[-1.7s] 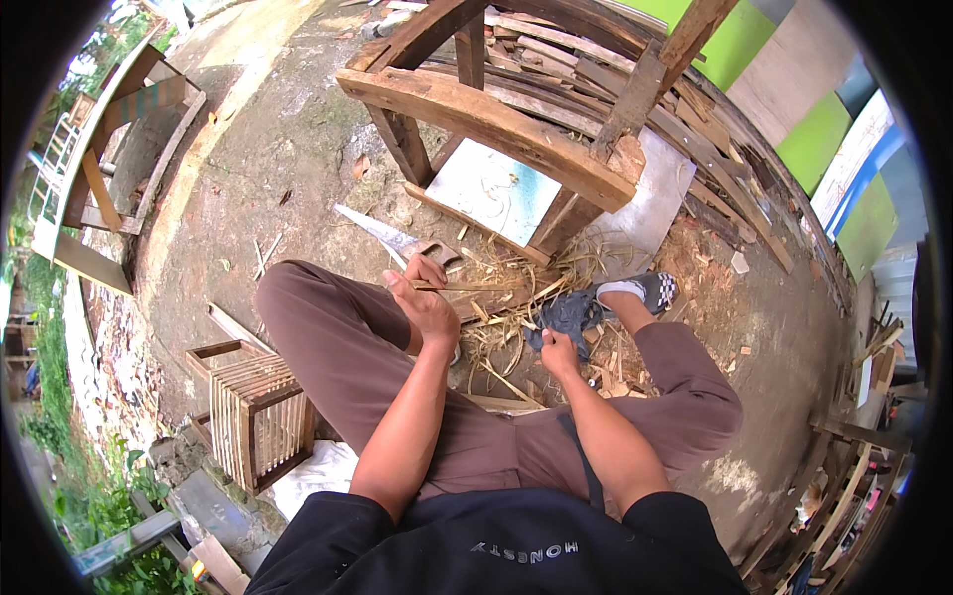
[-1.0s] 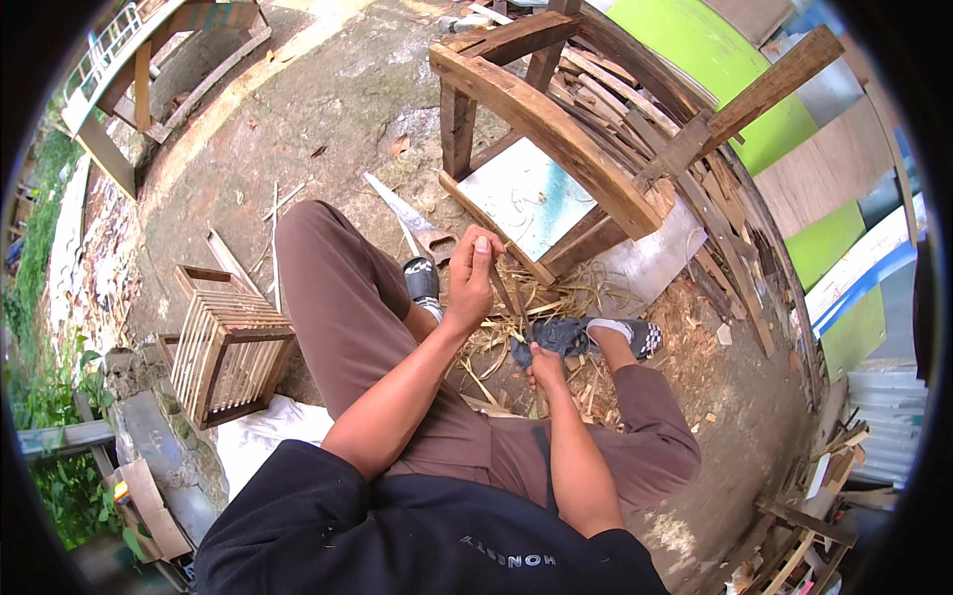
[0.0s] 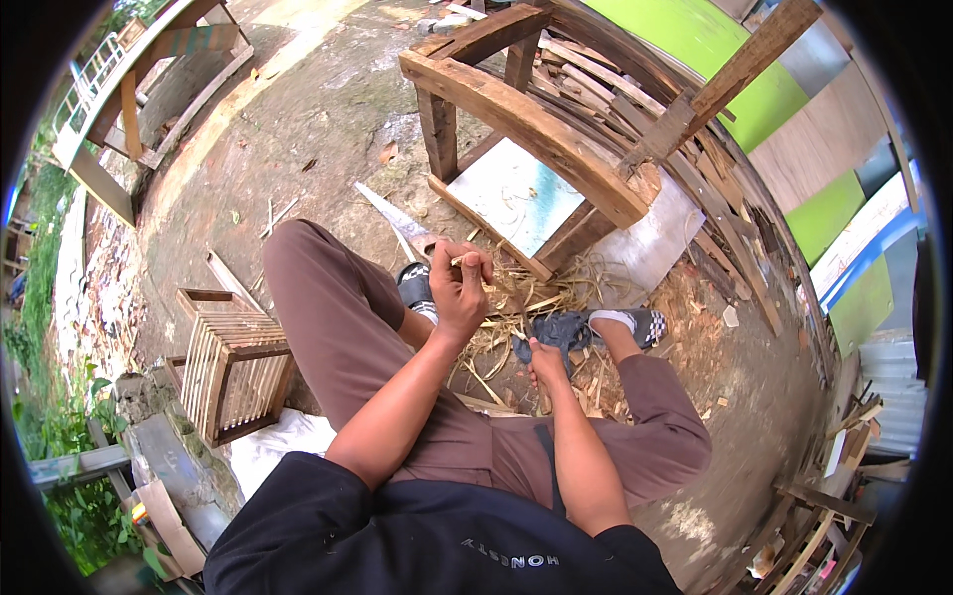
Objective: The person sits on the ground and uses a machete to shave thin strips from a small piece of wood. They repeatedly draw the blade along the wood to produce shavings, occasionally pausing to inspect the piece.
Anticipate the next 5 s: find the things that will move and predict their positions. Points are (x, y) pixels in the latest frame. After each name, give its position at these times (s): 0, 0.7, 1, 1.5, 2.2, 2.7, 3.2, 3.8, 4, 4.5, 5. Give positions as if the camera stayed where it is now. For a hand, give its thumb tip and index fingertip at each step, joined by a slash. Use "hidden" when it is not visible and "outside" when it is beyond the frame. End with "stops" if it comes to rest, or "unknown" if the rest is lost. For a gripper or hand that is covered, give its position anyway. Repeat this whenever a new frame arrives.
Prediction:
machete with wooden handle: (526, 317) (494, 304) (493, 301) (474, 304) (453, 317) (507, 311) (446, 297) (466, 283) (440, 283) (435, 280) (434, 277)
thin bamboo strip: (479, 272) (482, 289) (471, 286) (459, 273) (445, 270) (456, 265) (453, 265) (460, 271) (470, 267) stops
left hand: (474, 252)/(486, 260) (426, 257)/(458, 310) (410, 254)/(434, 306) (389, 249)/(417, 295) (382, 234)/(402, 279) (384, 230)/(407, 276) (384, 227)/(404, 277) (389, 237)/(414, 287) stops
right hand: (534, 337)/(526, 353) (510, 334)/(508, 355) (501, 335)/(501, 362) (493, 333)/(491, 357) (484, 341)/(483, 358) (506, 342)/(502, 371) (469, 333)/(474, 350) (472, 326)/(469, 350) (462, 325)/(459, 348) stops

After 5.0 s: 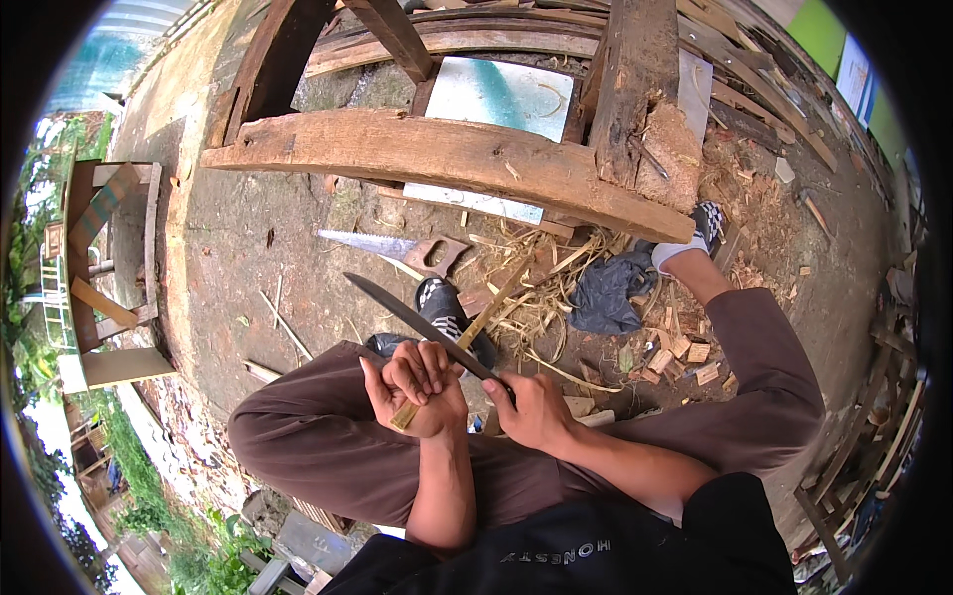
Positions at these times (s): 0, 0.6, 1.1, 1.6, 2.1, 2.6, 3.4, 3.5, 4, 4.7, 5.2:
machete with wooden handle: (436, 335) (446, 325) (446, 326) (460, 310) (509, 288) (504, 286) (518, 286) (516, 285) (514, 291) (525, 285) (541, 282)
left hand: (359, 363)/(417, 405) (365, 361)/(427, 404) (362, 358)/(421, 401) (355, 359)/(415, 403) (356, 360)/(417, 400) (355, 357)/(413, 398) (334, 344)/(383, 380) (334, 346)/(382, 381) (339, 351)/(389, 384) (337, 359)/(386, 388) (348, 372)/(400, 404)
right hand: (488, 379)/(504, 388) (494, 364)/(508, 379) (495, 365)/(512, 377) (499, 354)/(520, 375) (526, 326)/(542, 354) (531, 324)/(548, 351) (544, 319)/(557, 344) (540, 321)/(554, 345) (544, 322)/(557, 343) (547, 324)/(557, 342) (560, 313)/(570, 337)

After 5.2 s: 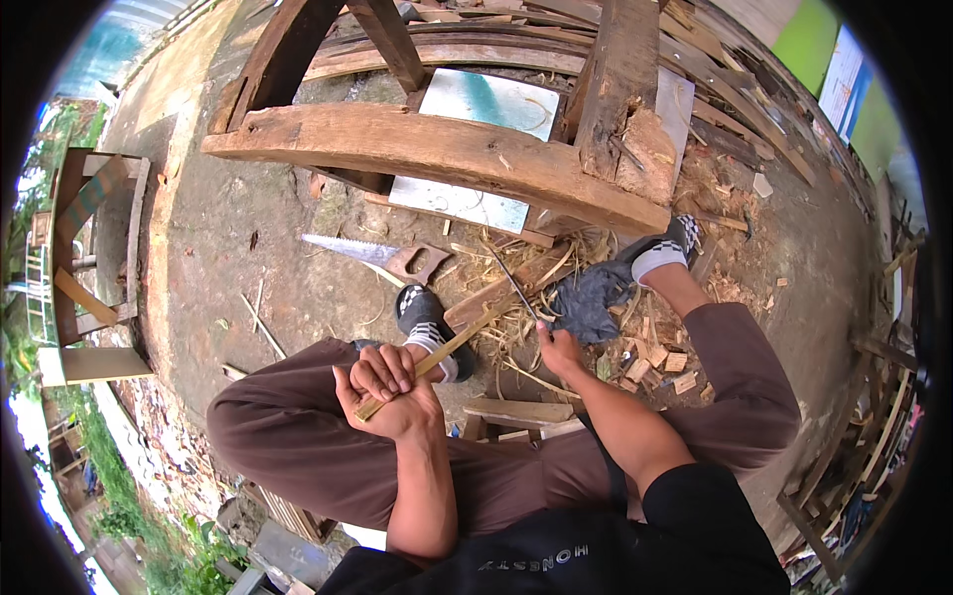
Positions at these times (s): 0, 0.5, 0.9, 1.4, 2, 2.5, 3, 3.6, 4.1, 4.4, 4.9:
machete with wooden handle: (520, 292) (536, 310) (524, 333) (547, 311) (538, 303) (508, 285) (517, 292) (517, 298) (515, 318) (525, 312) (536, 312)
thin bamboo strip: (441, 353) (466, 373) (477, 387) (474, 382) (461, 378) (442, 370) stops
left hand: (330, 370)/(381, 402) (365, 406)/(425, 431) (378, 424)/(441, 444) (362, 423)/(424, 441) (351, 413)/(406, 434) (330, 395)/(386, 418) (326, 400)/(387, 419) (331, 402)/(389, 420) (328, 404)/(388, 422) stops
right hand: (538, 322)/(548, 346) (567, 325)/(591, 342) (564, 347)/(580, 360) (572, 336)/(584, 354) (564, 322)/(578, 339) (532, 307)/(543, 327) (542, 315)/(548, 327) (542, 321)/(548, 332) (547, 331)/(553, 337) (554, 333)/(560, 338) (568, 329)/(576, 336)

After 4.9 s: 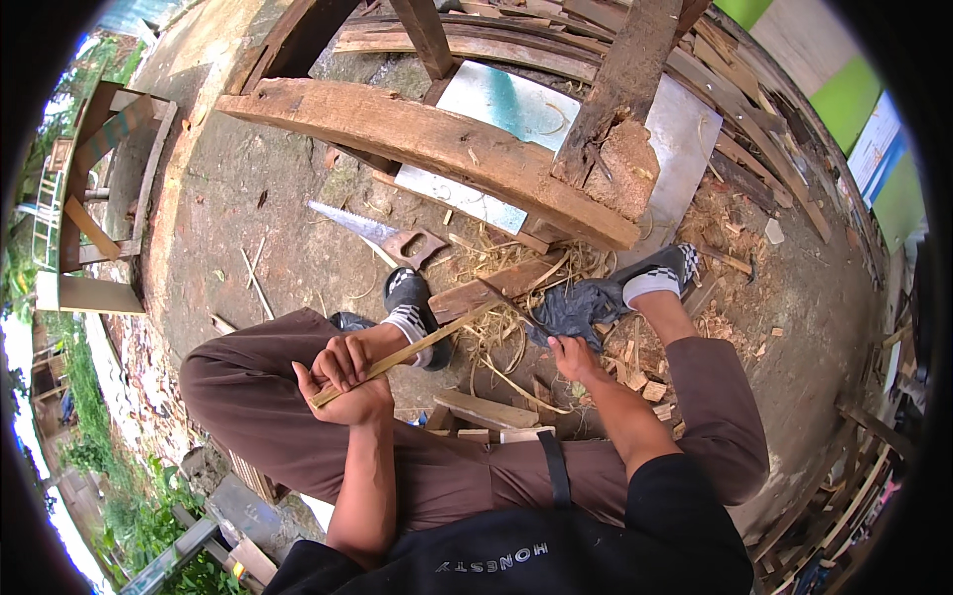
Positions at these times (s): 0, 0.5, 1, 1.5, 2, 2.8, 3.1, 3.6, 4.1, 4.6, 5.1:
machete with wooden handle: (524, 315) (513, 319) (525, 317) (561, 332) (557, 315) (554, 324) (522, 322) (548, 315) (523, 321) (548, 310) (514, 320)
left hand: (292, 366)/(343, 391) (309, 365)/(360, 393) (303, 367)/(357, 389) (311, 362)/(365, 383) (294, 371)/(355, 388) (297, 375)/(354, 388) (295, 371)/(352, 380) stops
right hand: (552, 338)/(560, 347) (543, 341)/(551, 349) (555, 341)/(564, 348) (580, 347)/(593, 360) (570, 332)/(581, 358) (576, 337)/(589, 360) (554, 345)/(565, 350) (570, 334)/(578, 360) (556, 344)/(571, 352) (568, 330)/(577, 363) (551, 353)/(557, 344)

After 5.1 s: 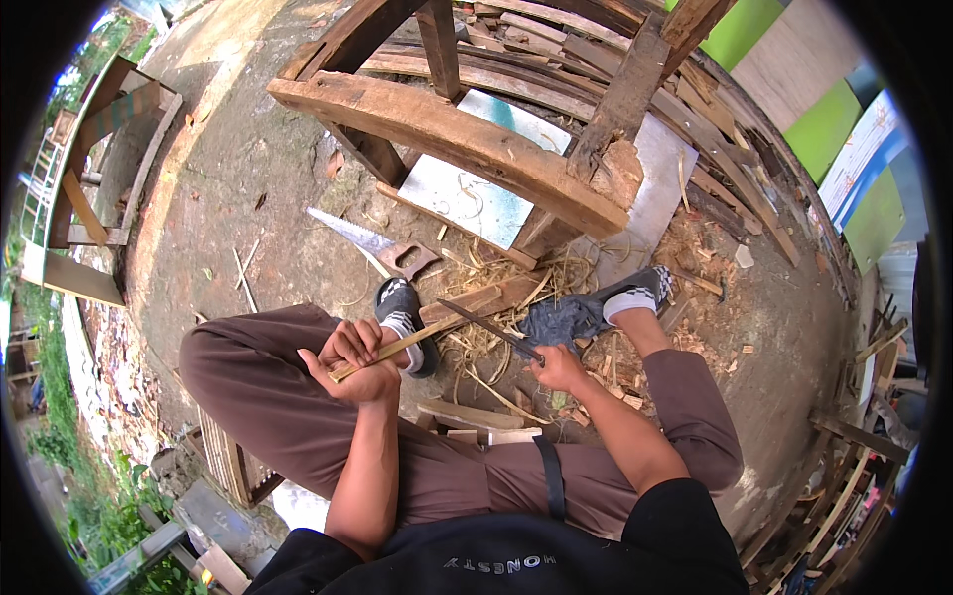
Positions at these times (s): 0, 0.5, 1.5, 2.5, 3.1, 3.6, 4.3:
machete with wooden handle: (499, 333) (533, 330) (762, 282) (812, 328) (823, 359) (824, 371) (819, 352)
thin bamboo strip: (415, 338) (415, 339) (481, 155) (644, 122) (684, 133) (696, 142) (667, 118)
left hand: (297, 355)/(354, 368) (291, 355)/(351, 368) (247, 44)/(272, 18) outside/(394, 8) outside outside outside
right hand: (533, 364)/(538, 357) (543, 372)/(554, 375) (751, 275)/(719, 284) (815, 302)/(799, 298) (820, 339)/(816, 320) (819, 339)/(819, 317) (816, 329)/(811, 302)

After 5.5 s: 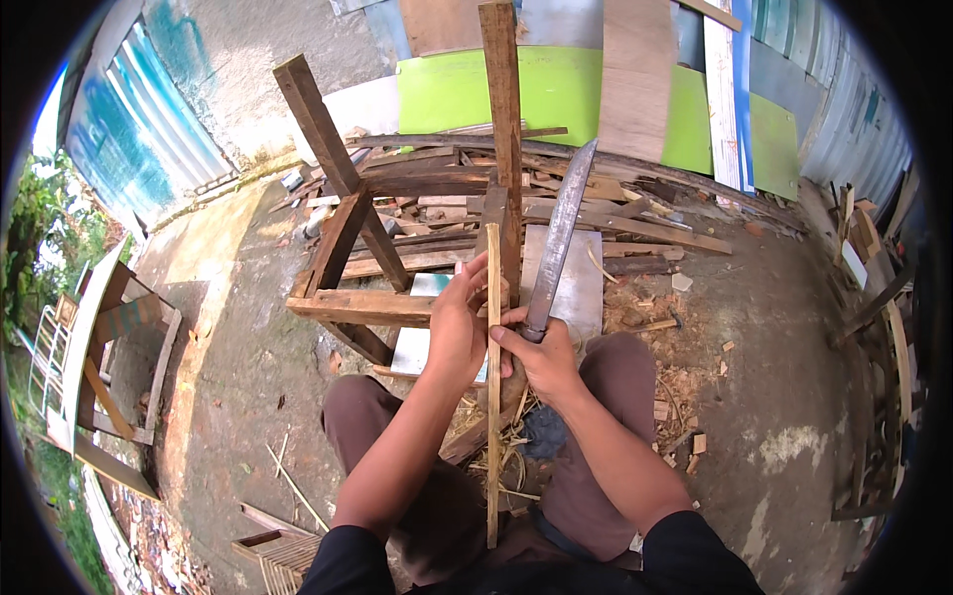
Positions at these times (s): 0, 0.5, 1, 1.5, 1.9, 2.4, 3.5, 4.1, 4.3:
machete with wooden handle: (554, 268) (598, 266) (502, 324) (525, 344) (509, 367) (635, 235) (514, 329) (502, 382) (523, 336)
thin bamboo strip: (493, 379) (537, 346) (541, 353) (565, 367) (561, 377) (561, 438) (522, 425) stops
left hand: (462, 263)/(490, 259) (534, 409)/(533, 374) (524, 408)/(530, 370) (541, 428)/(550, 390) (529, 447)/(539, 411) (510, 499)/(527, 467) (494, 492)/(506, 461) stops
right hand: (495, 330)/(496, 329) (559, 317)/(540, 319) (572, 375)/(562, 339) (593, 384)/(583, 357) (591, 397)/(577, 373) (665, 297)/(669, 270) (586, 378)/(575, 359) (583, 412)/(574, 383) (583, 389)/(580, 360)

